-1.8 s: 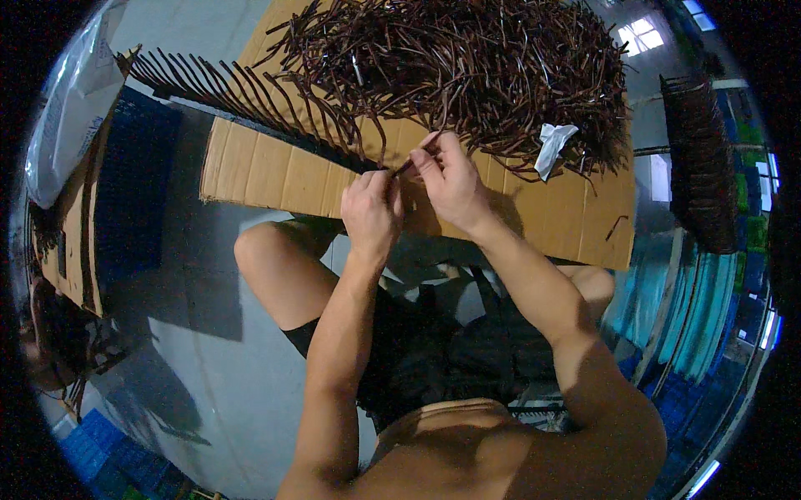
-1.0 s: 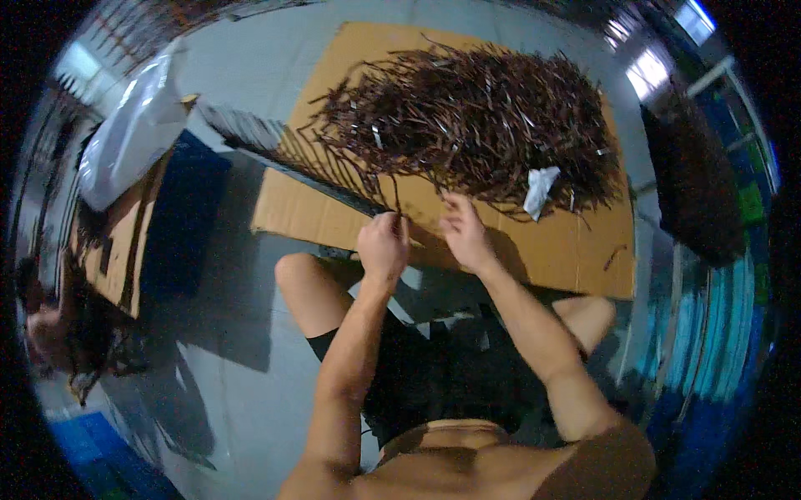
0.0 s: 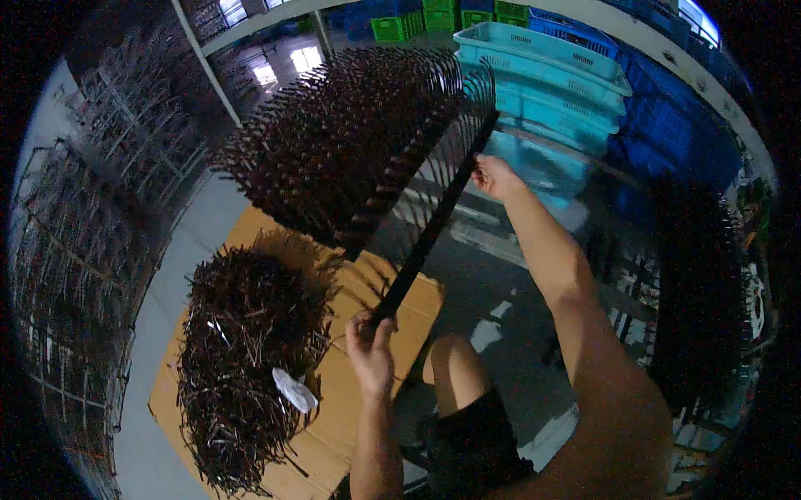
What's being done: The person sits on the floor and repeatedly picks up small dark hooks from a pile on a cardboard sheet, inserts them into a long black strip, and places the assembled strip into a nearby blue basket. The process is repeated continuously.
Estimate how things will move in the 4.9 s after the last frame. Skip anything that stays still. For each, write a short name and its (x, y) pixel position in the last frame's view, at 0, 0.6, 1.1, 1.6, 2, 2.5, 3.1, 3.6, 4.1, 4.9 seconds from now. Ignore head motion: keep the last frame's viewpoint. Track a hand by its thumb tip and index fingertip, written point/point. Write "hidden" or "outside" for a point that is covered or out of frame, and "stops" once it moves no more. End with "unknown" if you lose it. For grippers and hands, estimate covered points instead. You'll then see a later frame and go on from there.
long black strip: (436, 227) (421, 174) (421, 174) hidden hidden hidden hidden hidden hidden hidden
long black strip: hidden hidden (642, 295) (392, 437) (325, 489) (332, 457) (322, 449) (318, 453) stops
curved brown hook: hidden hidden hidden (281, 480) (281, 480) (299, 462) (244, 499) outside outside (248, 499)
curved brown hook: hidden hidden hidden hidden hidden hidden hidden hidden (278, 434) (267, 479)
left hand: (382, 326)/(368, 320) (364, 279)/(365, 275) (382, 402)/(386, 397) (373, 483)/(367, 464) outside outside (282, 493)/(282, 494) (282, 494)/(284, 495) (285, 489)/(282, 489) (285, 483)/(286, 484)
right hand: (475, 156)/(468, 160) (557, 150)/(561, 151) (652, 203)/(660, 193) (425, 444)/(377, 413) (322, 499)/outside (305, 453)/(317, 439) (260, 486)/(261, 481) (268, 498)/(266, 493) (266, 435)/(266, 418) (270, 485)/(267, 480)

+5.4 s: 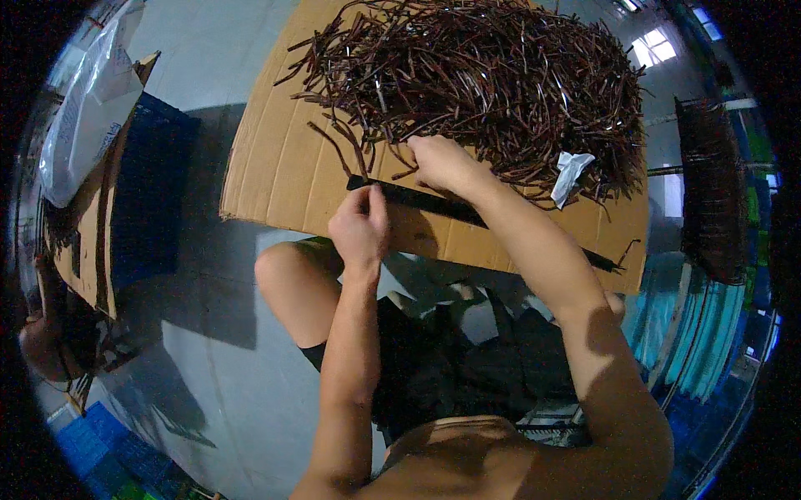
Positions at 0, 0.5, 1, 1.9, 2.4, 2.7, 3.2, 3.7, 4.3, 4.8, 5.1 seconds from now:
long black strip: (482, 219) (490, 221) (492, 221) (480, 218) (477, 216) (466, 209) (472, 212) (471, 215) (469, 213) (449, 206) (452, 207)
curved brown hook: (333, 144) (332, 142) (331, 146) (317, 141) (314, 145) (294, 136) (294, 137) (293, 140) (290, 140) (275, 136) (274, 137)
curved brown hook: (354, 142) (351, 141) (349, 147) (339, 141) (334, 145) (316, 137) (315, 136) (312, 142) (308, 141) (295, 134) (294, 134)
curved brown hook: (407, 166) (395, 164) (394, 162) (352, 143) (350, 146) (336, 139) (336, 140) (333, 145) (329, 145) (317, 137) (315, 138)
curved brown hook: hidden hidden hidden (400, 161) (391, 159) (356, 144) (353, 146) (351, 149) (347, 149) (335, 141) (335, 143)
curved brown hook: hidden hidden hidden hidden hidden hidden (397, 149) (400, 159) (394, 160) (354, 146) (353, 147)
curved brown hook: hidden hidden hidden hidden hidden hidden hidden hidden hidden (403, 137) (396, 152)
right hand: (414, 181)/(417, 160) (393, 169)/(393, 162) (390, 175)/(390, 166) (396, 173)/(398, 165) (390, 183)/(388, 174) (407, 129)/(411, 129) (392, 164)/(396, 146) (390, 171)/(391, 165) (386, 178)/(383, 173) (404, 123)/(406, 120) (392, 166)/(397, 145)

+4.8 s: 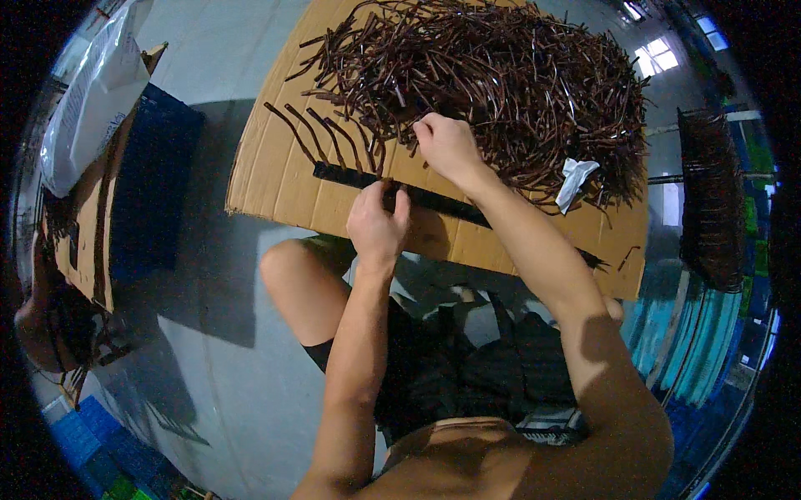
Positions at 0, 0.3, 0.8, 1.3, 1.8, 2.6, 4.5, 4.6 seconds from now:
long black strip: (461, 209) (464, 210) (471, 213) (452, 204) (444, 204) (451, 206) (441, 205) (441, 205)
curved brown hook: (293, 129) (291, 130) (289, 132) (271, 130) (268, 130) (268, 127) (264, 119) (264, 119)
curved brown hook: (310, 129) (309, 130) (306, 133) (282, 126) (283, 127) (282, 127) (278, 118) (278, 117)
curved brown hook: (332, 134) (330, 134) (325, 137) (299, 129) (301, 130) (298, 129) (294, 120) (294, 121)
curved brown hook: (350, 139) (350, 141) (342, 143) (316, 135) (318, 135) (314, 133) (310, 125) (310, 126)
curved brown hook: (369, 145) (368, 146) (367, 143) (343, 134) (347, 135) (343, 134) (338, 129) (338, 129)
curved brown hook: (417, 139) (411, 153) (409, 158) (366, 140) (365, 140) stops
curved brown hook: hidden hidden hidden hidden (411, 135) (391, 157) (373, 145) (373, 145)
left hand: (398, 188)/(389, 184) (396, 186)/(390, 185) (395, 187)/(390, 190) (378, 180)/(373, 182) (391, 183)/(384, 182) (392, 182)/(387, 182) (398, 184)/(391, 182) (398, 184)/(392, 182)
right hand: (419, 124)/(420, 122) (408, 166)/(412, 146) (401, 176)/(405, 169) (426, 137)/(420, 129) (422, 132)/(427, 130) (397, 160)/(401, 153) (427, 151)/(428, 153) (427, 150)/(428, 153)

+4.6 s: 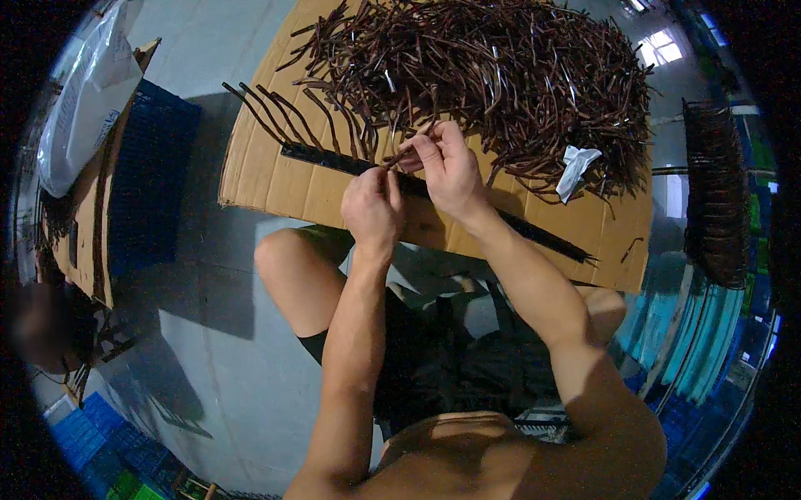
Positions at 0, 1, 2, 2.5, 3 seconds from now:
long black strip: (436, 192) (422, 189) (427, 190) (423, 190) (416, 185)
curved brown hook: (253, 111) (235, 112) (236, 109) (234, 112) (225, 110)
curved brown hook: (267, 109) (248, 112) (249, 107) (247, 112) (237, 110)
curved brown hook: (283, 111) (262, 111) (264, 109) (259, 112) (249, 111)
curved brown hook: (299, 116) (278, 115) (276, 111) (273, 115) (261, 113)
curved brown hook: (328, 117) (304, 115) (304, 112) (299, 116) (284, 112)
curved brown hook: (350, 124) (325, 119) (323, 114) (318, 119) (304, 115)
curved brown hook: (364, 132) (344, 127) (343, 121) (338, 125) (323, 121)
curved brown hook: (411, 146) (370, 137) (369, 133) (363, 137) (354, 131)
curved brown hook: hidden (410, 141) (390, 141) (384, 143) (372, 138)
curved brown hook: hidden hidden (457, 125) (430, 148) (387, 142)
left hand: (390, 172)/(384, 170) (388, 173)/(381, 170) (405, 177)/(395, 174) (401, 177)/(393, 183) (385, 174)/(380, 176)
right hand: (418, 137)/(420, 140) (406, 142)/(410, 138) (464, 114)/(459, 105) (429, 146)/(431, 142) (416, 135)/(408, 122)

